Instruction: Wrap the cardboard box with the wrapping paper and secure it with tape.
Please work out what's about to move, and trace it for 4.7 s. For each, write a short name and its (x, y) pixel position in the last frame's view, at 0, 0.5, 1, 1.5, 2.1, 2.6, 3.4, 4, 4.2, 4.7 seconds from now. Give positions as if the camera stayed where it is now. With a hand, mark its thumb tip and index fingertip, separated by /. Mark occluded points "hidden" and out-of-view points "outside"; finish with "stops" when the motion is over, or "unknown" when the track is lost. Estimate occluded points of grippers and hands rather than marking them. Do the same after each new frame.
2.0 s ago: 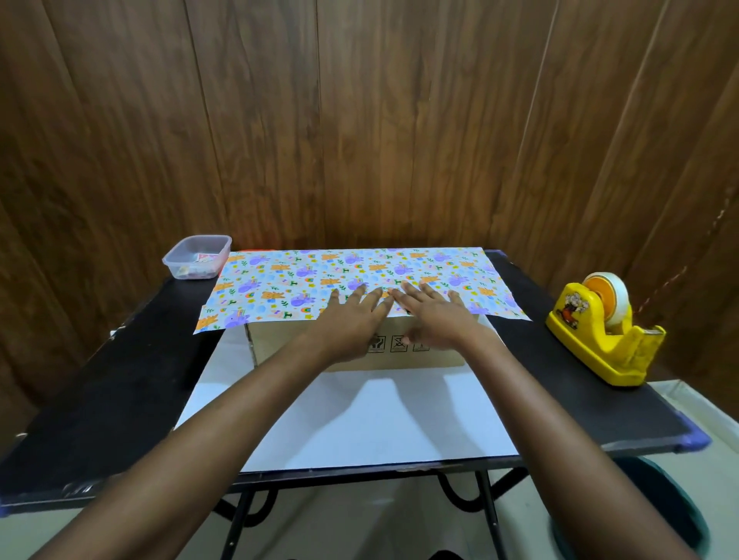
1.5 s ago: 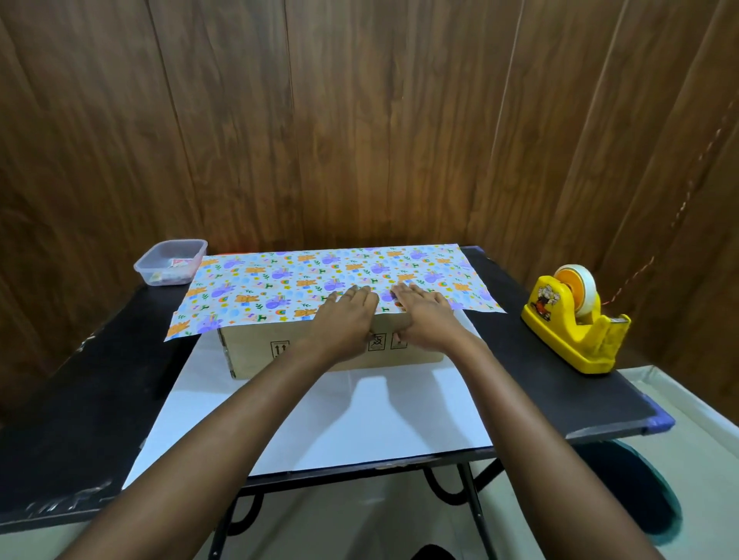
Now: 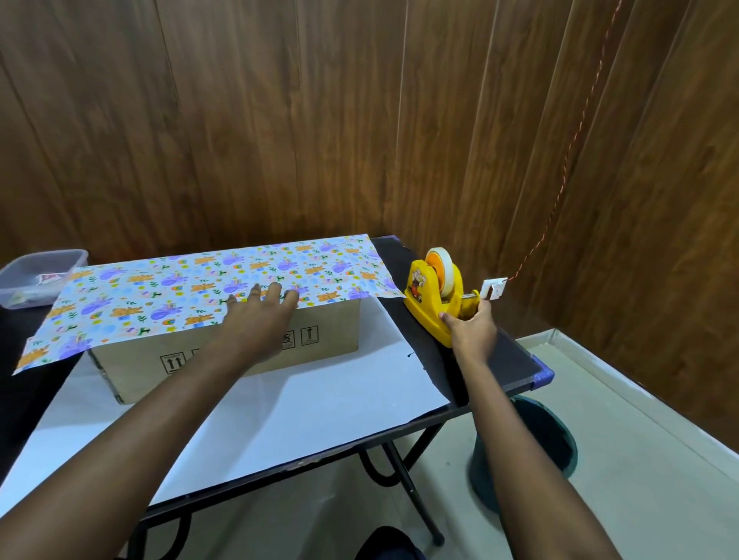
piece of clear tape: hidden hidden hidden (461, 296) (459, 302) (419, 302) (237, 315) (232, 317) (235, 323) (237, 324)
left hand: (275, 332)/(289, 289) (274, 334)/(288, 292) (276, 333)/(288, 291) (276, 333)/(289, 291) (278, 334)/(288, 290) (264, 331)/(275, 288) (224, 331)/(250, 291) (221, 328)/(247, 288) (221, 329)/(247, 290) (241, 308)/(245, 298)
right hand: (441, 311)/(467, 303) (454, 271)/(460, 283) (452, 277)/(456, 281) (459, 294)/(461, 312) (455, 299)/(450, 315) (415, 299)/(416, 314) (241, 309)/(244, 328) (236, 310)/(235, 342) (238, 323)/(246, 355) (238, 331)/(242, 364)

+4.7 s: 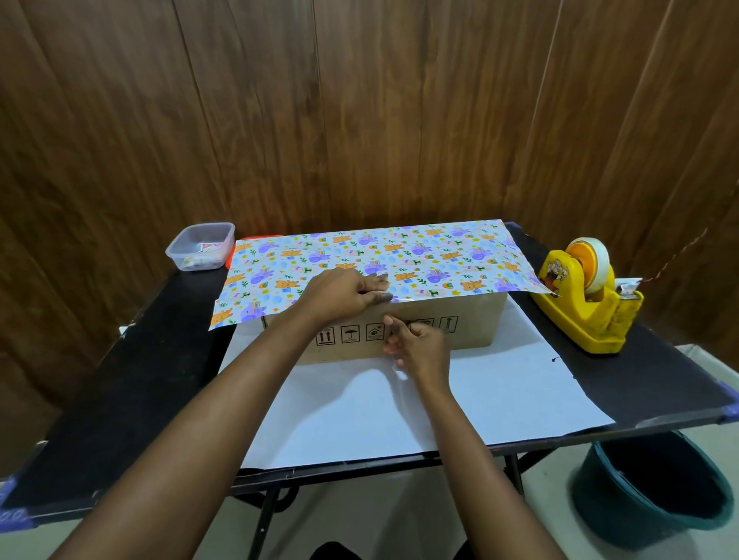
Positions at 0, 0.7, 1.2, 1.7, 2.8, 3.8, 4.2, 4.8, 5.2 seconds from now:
piece of clear tape: hidden hidden hidden hidden (630, 301) (597, 305) (473, 297) (462, 294) (461, 300)
left hand: (388, 290)/(386, 280) (385, 276)/(388, 281) (544, 285)/(548, 278) (599, 292)/(598, 282) (536, 281)/(541, 268) (450, 304)/(457, 265) (446, 307)/(455, 265) (447, 307)/(451, 265) (457, 292)/(453, 268)
right hand: (381, 312)/(386, 345) (393, 319)/(398, 339) (632, 279)/(630, 281) (603, 283)/(618, 286) (626, 295)/(617, 312) (593, 303)/(590, 310) (470, 298)/(475, 304) (457, 287)/(466, 311) (458, 293)/(480, 323)

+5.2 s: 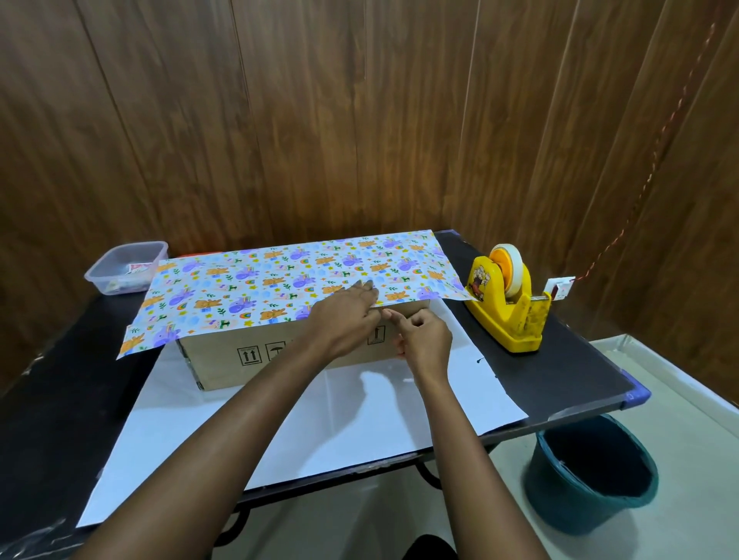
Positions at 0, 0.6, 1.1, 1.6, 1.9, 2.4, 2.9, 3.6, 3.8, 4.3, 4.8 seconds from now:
piece of clear tape: hidden hidden hidden hidden (539, 299) (540, 305) (423, 320) (235, 324) (236, 330) (237, 334) (238, 327)
left hand: (379, 304)/(378, 280) (374, 312)/(378, 279) (494, 292)/(495, 280) (497, 294)/(502, 279) (486, 296)/(496, 280) (476, 295)/(485, 279) (334, 322)/(333, 281) (214, 366)/(216, 333) (212, 367)/(219, 333) (210, 377)/(216, 328) (215, 363)/(222, 321)
right hand: (382, 304)/(404, 332) (397, 335)/(407, 346) (527, 283)/(545, 292) (525, 276)/(536, 282) (535, 298)/(540, 314) (535, 300)/(527, 314) (421, 321)/(420, 324) (238, 321)/(232, 335) (239, 325)/(231, 337) (238, 329)/(240, 316) (238, 319)/(262, 309)

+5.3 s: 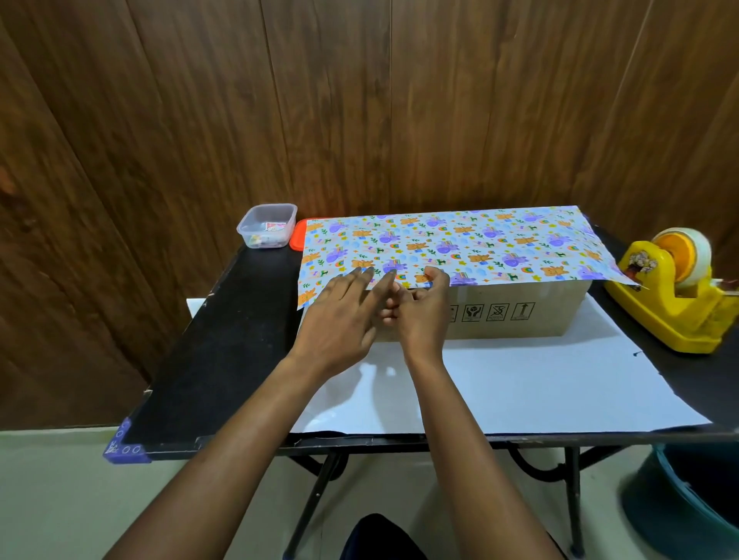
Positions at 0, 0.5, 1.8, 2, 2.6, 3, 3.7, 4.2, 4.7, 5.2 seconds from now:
brown cardboard box: (460, 312) (460, 312) (456, 313) (457, 303) (444, 325) hidden hidden hidden hidden hidden
patterned wrapping paper: (450, 246) (452, 246) (454, 246) (451, 242) (396, 271) (388, 297) (398, 292) (431, 307) (463, 303) (468, 305)
left hand: (370, 326)/(383, 276) (364, 328)/(378, 286) (429, 225)/(408, 201) (421, 238)/(396, 210) (370, 249)/(329, 255) (354, 264)/(325, 278) (369, 264)/(346, 246) (383, 286)/(355, 259) (484, 320)/(409, 286) (467, 362)/(470, 285)
right hand: (399, 284)/(421, 269) (402, 294)/(431, 262) (489, 274)/(483, 307) (491, 257)/(489, 297) (469, 258)/(467, 293) (543, 309)/(552, 311) (508, 271)/(516, 266) (500, 258)/(504, 248) (518, 232)/(517, 241) (472, 232)/(476, 227)

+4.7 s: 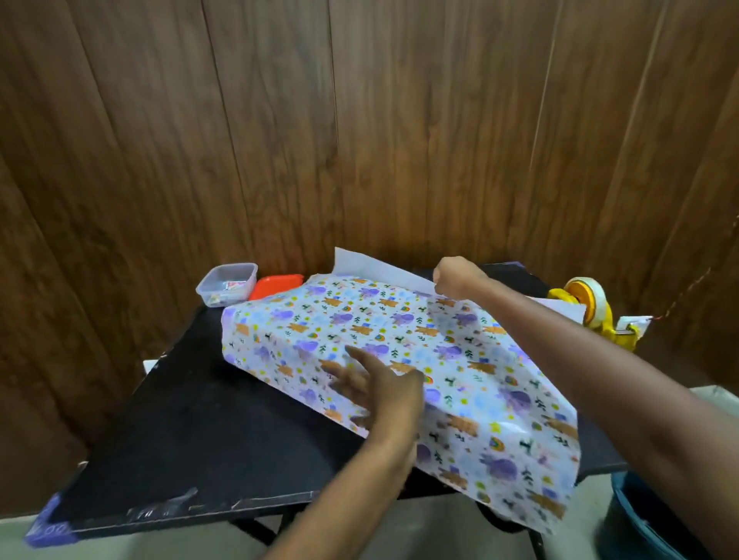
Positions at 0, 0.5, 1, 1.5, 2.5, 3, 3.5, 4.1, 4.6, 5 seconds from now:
patterned wrapping paper: (398, 352) (404, 355) (373, 355) (380, 357) (372, 360) (364, 363) (363, 367) (372, 354) (367, 361) (365, 360)
left hand: (412, 368)/(346, 340) (396, 409)/(401, 336) (437, 391)/(398, 345) (383, 319)/(366, 293) (371, 302)/(358, 285) (362, 299)/(350, 298) (360, 301)/(347, 284) (362, 292)/(350, 259) (293, 281)/(297, 278) (270, 291)/(269, 291)
right hand: (447, 285)/(445, 293) (409, 286)/(415, 281) (361, 288)/(359, 291) (386, 281)/(373, 281) (387, 283)/(399, 293) (387, 298)/(378, 294) (377, 292)/(379, 285) (388, 276)/(393, 277) (424, 279)/(428, 280) (435, 279)/(430, 286)

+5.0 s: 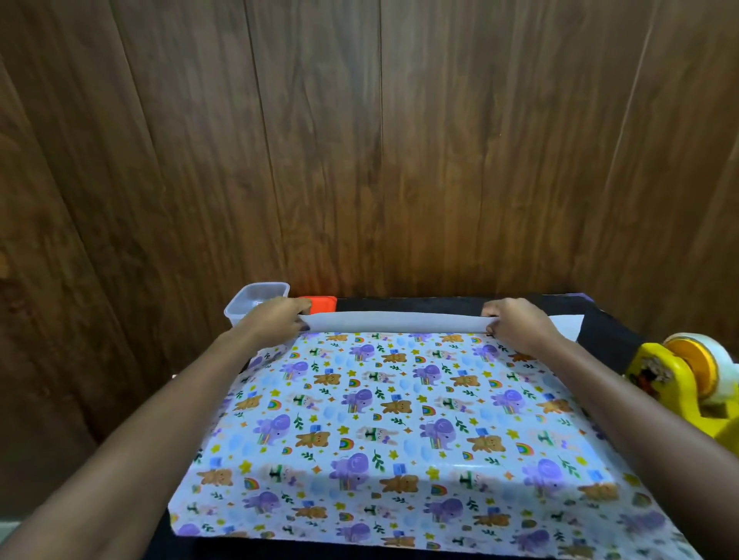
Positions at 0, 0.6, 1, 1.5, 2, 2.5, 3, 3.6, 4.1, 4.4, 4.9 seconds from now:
patterned wrapping paper: (404, 416) (377, 426) (376, 423) (401, 426) (402, 425) (404, 433) (392, 437) stops
left hand: (300, 323)/(299, 323) (253, 335)/(261, 341) (311, 339)/(312, 327) (342, 325)/(342, 325) (334, 339)/(341, 324) (374, 360)/(349, 339) stops
right hand: (493, 322)/(487, 331) (501, 318)/(491, 321) (503, 320)/(491, 320) (495, 322)/(478, 315) (452, 337)/(430, 324) (439, 342)/(420, 324) (564, 291)/(558, 301) (562, 339)/(560, 351) (568, 337)/(559, 344) (569, 348)/(561, 351) (543, 341)/(545, 353)

